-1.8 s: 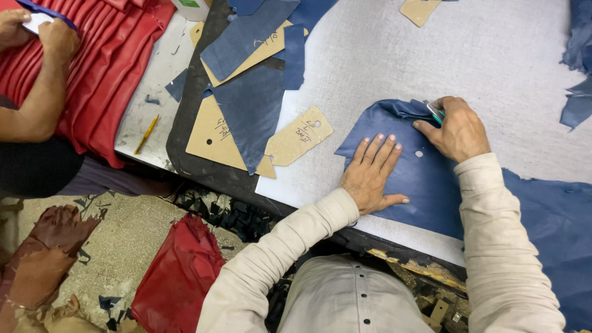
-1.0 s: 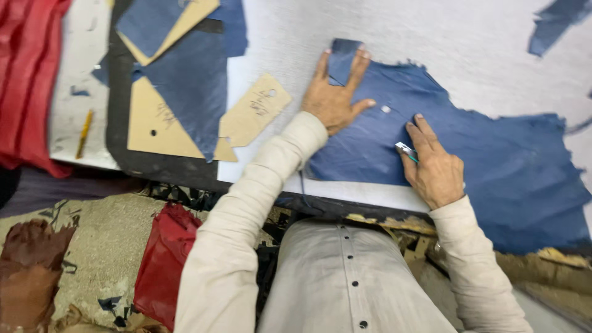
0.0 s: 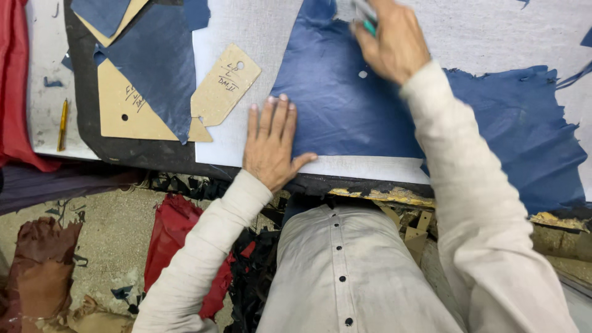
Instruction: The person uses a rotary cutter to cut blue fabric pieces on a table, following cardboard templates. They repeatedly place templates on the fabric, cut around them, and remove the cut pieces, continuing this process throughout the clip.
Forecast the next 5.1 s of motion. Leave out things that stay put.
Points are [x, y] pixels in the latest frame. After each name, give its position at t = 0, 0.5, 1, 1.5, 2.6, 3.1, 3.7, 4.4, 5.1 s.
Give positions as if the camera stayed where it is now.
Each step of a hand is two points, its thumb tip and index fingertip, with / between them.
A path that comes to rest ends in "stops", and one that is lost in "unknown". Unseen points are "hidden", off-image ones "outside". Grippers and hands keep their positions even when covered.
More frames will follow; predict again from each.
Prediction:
large blue leather hide: [435, 125] [431, 127] [431, 112] stops
teal-handled cutter: [388, 168] [393, 180] [392, 179] [386, 174] hidden hidden [557, 195] [367, 173] [429, 177]
curved tapering cardboard template: hidden hidden outside outside hidden hidden [550, 124] [330, 127] [362, 122]
left hand: [321, 158]/[299, 104] [348, 79]/[338, 16] [337, 166]/[337, 99] [325, 207]/[320, 143] [344, 255]/[331, 252] [340, 254]/[332, 244] [330, 251]/[318, 252] [308, 182]/[299, 156] [301, 117]/[303, 96]

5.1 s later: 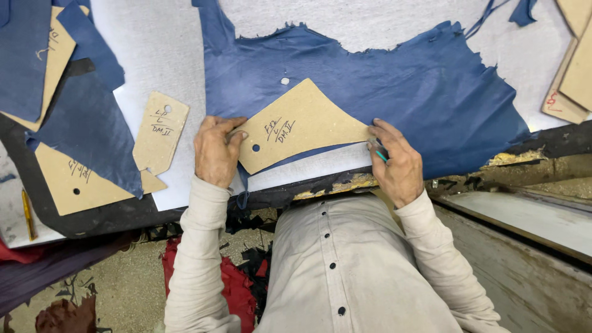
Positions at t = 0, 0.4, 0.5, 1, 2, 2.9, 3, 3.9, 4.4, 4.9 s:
teal-handled cutter: [380, 154] [382, 154] [382, 152] [388, 152] [380, 149] [380, 130] [381, 126] [291, 148] [238, 222] [187, 171]
curved tapering cardboard template: [294, 125] [299, 121] [294, 123] [281, 126] [272, 129] [260, 138] [262, 137] [259, 58] stops
long narrow cardboard template: [54, 60] [54, 60] [54, 60] [54, 60] [54, 60] [54, 60] [54, 60] [54, 60] [67, 70] [93, 96]
long blue leather strip: [22, 60] [22, 60] [22, 60] [22, 60] [22, 60] [22, 60] [22, 60] [31, 69] [38, 77] [67, 110]
left hand: [245, 135]/[241, 115] [245, 166]/[222, 148] [254, 174]/[232, 157] [259, 176]/[251, 167] [260, 173]/[254, 166] [260, 168]/[254, 163] [257, 169]/[252, 163] [79, 104]/[6, 71] [76, 94]/[64, 95] [95, 136]/[105, 123]
right hand: [374, 146]/[373, 127] [375, 146]/[379, 129] [374, 145]/[378, 129] [378, 142]/[377, 129] [369, 142]/[372, 123] [361, 137]/[367, 114] [361, 135]/[366, 110] [289, 149]/[293, 115] [231, 212]/[230, 190] [163, 169]/[168, 143]

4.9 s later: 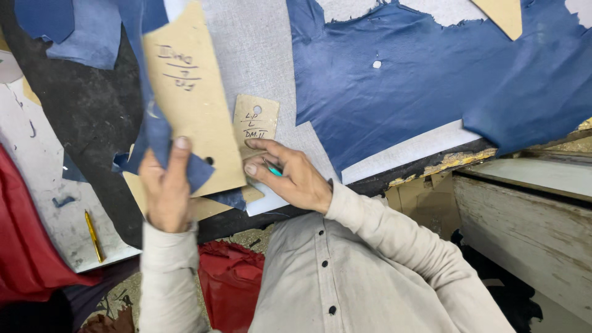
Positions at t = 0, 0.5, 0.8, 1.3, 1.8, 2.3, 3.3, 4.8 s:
teal-handled cutter: [272, 168] [385, 153] [381, 137] [367, 129] [389, 131] [389, 159] [392, 155] [389, 151]
long narrow cardboard template: [190, 97] [334, 116] [335, 105] [330, 102] [331, 103] [329, 101] [332, 95] [330, 96]
long blue leather strip: [155, 116] [183, 116] stops
left hand: [184, 141]/[186, 126] [204, 143]/[156, 135] [324, 139]/[306, 112] [328, 139]/[311, 112] [318, 136]/[300, 110] [323, 133]/[304, 89] [331, 124]/[306, 85] [327, 121]/[309, 90]
right hand: [251, 169]/[247, 141] [363, 153]/[358, 139] [361, 139]/[372, 126] [351, 134]/[368, 122] [369, 138]/[387, 126] [374, 160]/[372, 139] [383, 155]/[374, 131] [364, 148]/[364, 131]

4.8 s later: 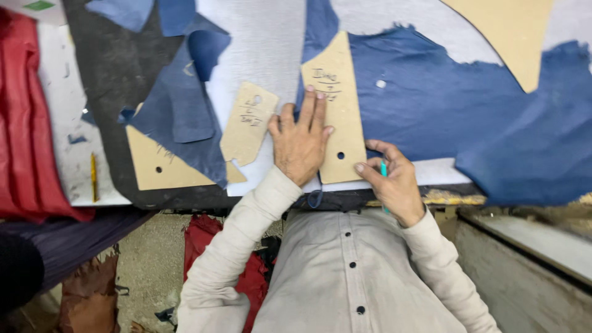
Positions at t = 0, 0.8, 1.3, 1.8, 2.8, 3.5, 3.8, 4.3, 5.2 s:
teal-handled cutter: [384, 174] [344, 66] [361, 193] [398, 201] [434, 175] [441, 179] [454, 177] [546, 163] [534, 155]
long narrow cardboard template: [337, 106] [277, 32] stops
triangular cardboard template: [162, 166] [162, 166] [168, 175] [222, 161] [353, 127] [352, 127] [363, 120] [511, 104] [498, 116]
left hand: [331, 129]/[320, 96] [235, 132]/[184, 117] [141, 181]/[129, 180] unknown
right hand: [360, 165]/[365, 148] [323, 66]/[331, 37] [344, 184]/[344, 165] [377, 192]/[379, 170] [424, 163]/[427, 148] [428, 163]/[432, 155] [434, 161]/[445, 161] [531, 140]/[538, 149] [507, 140]/[515, 132]

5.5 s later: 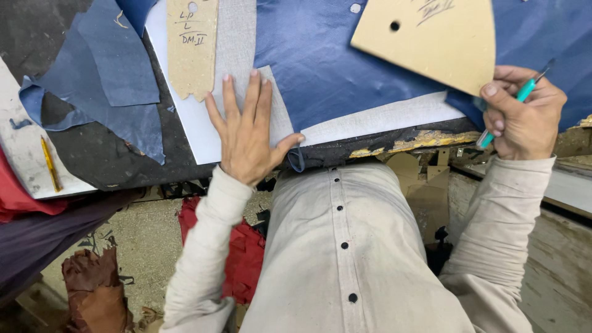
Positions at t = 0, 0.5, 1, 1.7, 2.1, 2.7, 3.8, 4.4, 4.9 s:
teal-handled cutter: [524, 93] [434, 90] [428, 110] [429, 107] [458, 85] [298, 18] [308, 133] [522, 87] [337, 133]
triangular cardboard template: [435, 32] [337, 72] [329, 72] [330, 75] [346, 75] stops
left hand: [304, 136]/[267, 80] [303, 134]/[300, 122] [292, 134]/[284, 124] [292, 136]/[281, 122] [316, 132]/[304, 111] [358, 112]/[321, 62] [316, 105]/[338, 46] [308, 116]/[329, 60] [339, 70]/[349, 56]
right hand: [486, 82]/[491, 71] [415, 94]/[420, 73] [417, 101]/[417, 84] [414, 98]/[419, 86] [439, 87]/[455, 63] [328, 41]/[307, 10] [336, 144]/[320, 129] [477, 99]/[471, 90] [335, 136]/[337, 117]

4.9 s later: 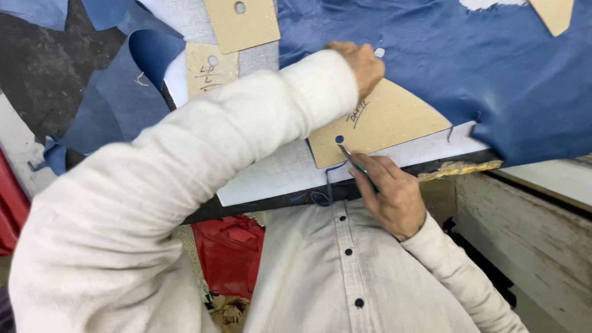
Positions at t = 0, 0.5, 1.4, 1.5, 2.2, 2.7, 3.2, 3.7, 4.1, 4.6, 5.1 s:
teal-handled cutter: [359, 167] [354, 124] [344, 33] [329, 32] [324, 22] [411, 148] [486, 89] [499, 59] [442, 110] [364, 180] [414, 107]
triangular cardboard template: [375, 116] [375, 116] [375, 116] [375, 116] [375, 116] [350, 104] [390, 84] outside outside outside outside
triangular blue leather piece: [97, 125] [97, 125] [97, 125] [97, 125] [97, 125] [97, 125] [97, 125] [97, 125] [140, 134] [329, 167] [339, 101]
left hand: [354, 92]/[363, 76] [369, 102]/[382, 71] [368, 124]/[358, 86] [365, 128]/[356, 89] [367, 133]/[357, 96] [366, 145]/[342, 112] [394, 317]/[416, 277] [239, 245]/[235, 232] [113, 109]/[90, 97] [286, 191]/[297, 154] [325, 140]/[295, 103]
right hand: [357, 170]/[359, 152] [313, 135]/[313, 126] [335, 69]/[314, 64] [323, 70]/[302, 70] [353, 4]/[316, 11] [391, 147]/[414, 92] [447, 87]/[448, 79] outside outside [336, 202]/[334, 156] [390, 108]/[415, 82]

